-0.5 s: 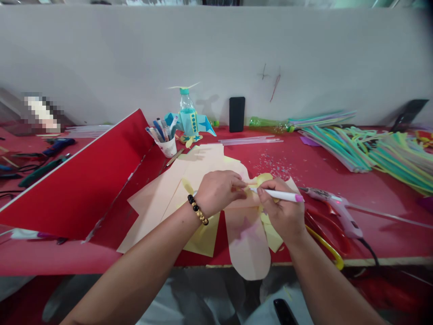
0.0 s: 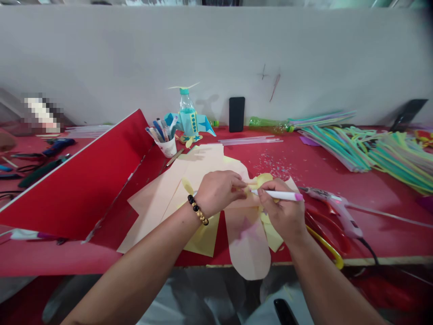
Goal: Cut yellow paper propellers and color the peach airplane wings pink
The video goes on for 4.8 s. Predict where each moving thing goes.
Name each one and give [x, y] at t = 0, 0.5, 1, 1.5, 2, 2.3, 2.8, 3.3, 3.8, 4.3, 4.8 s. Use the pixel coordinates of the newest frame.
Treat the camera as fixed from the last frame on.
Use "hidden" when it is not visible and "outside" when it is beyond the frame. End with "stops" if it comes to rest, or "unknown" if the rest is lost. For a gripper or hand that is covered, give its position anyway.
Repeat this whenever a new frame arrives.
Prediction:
white marker with pink end: [278, 195] [279, 195] [278, 194] [278, 195] [277, 193] [275, 193] [279, 193] [278, 196] [288, 194] stops

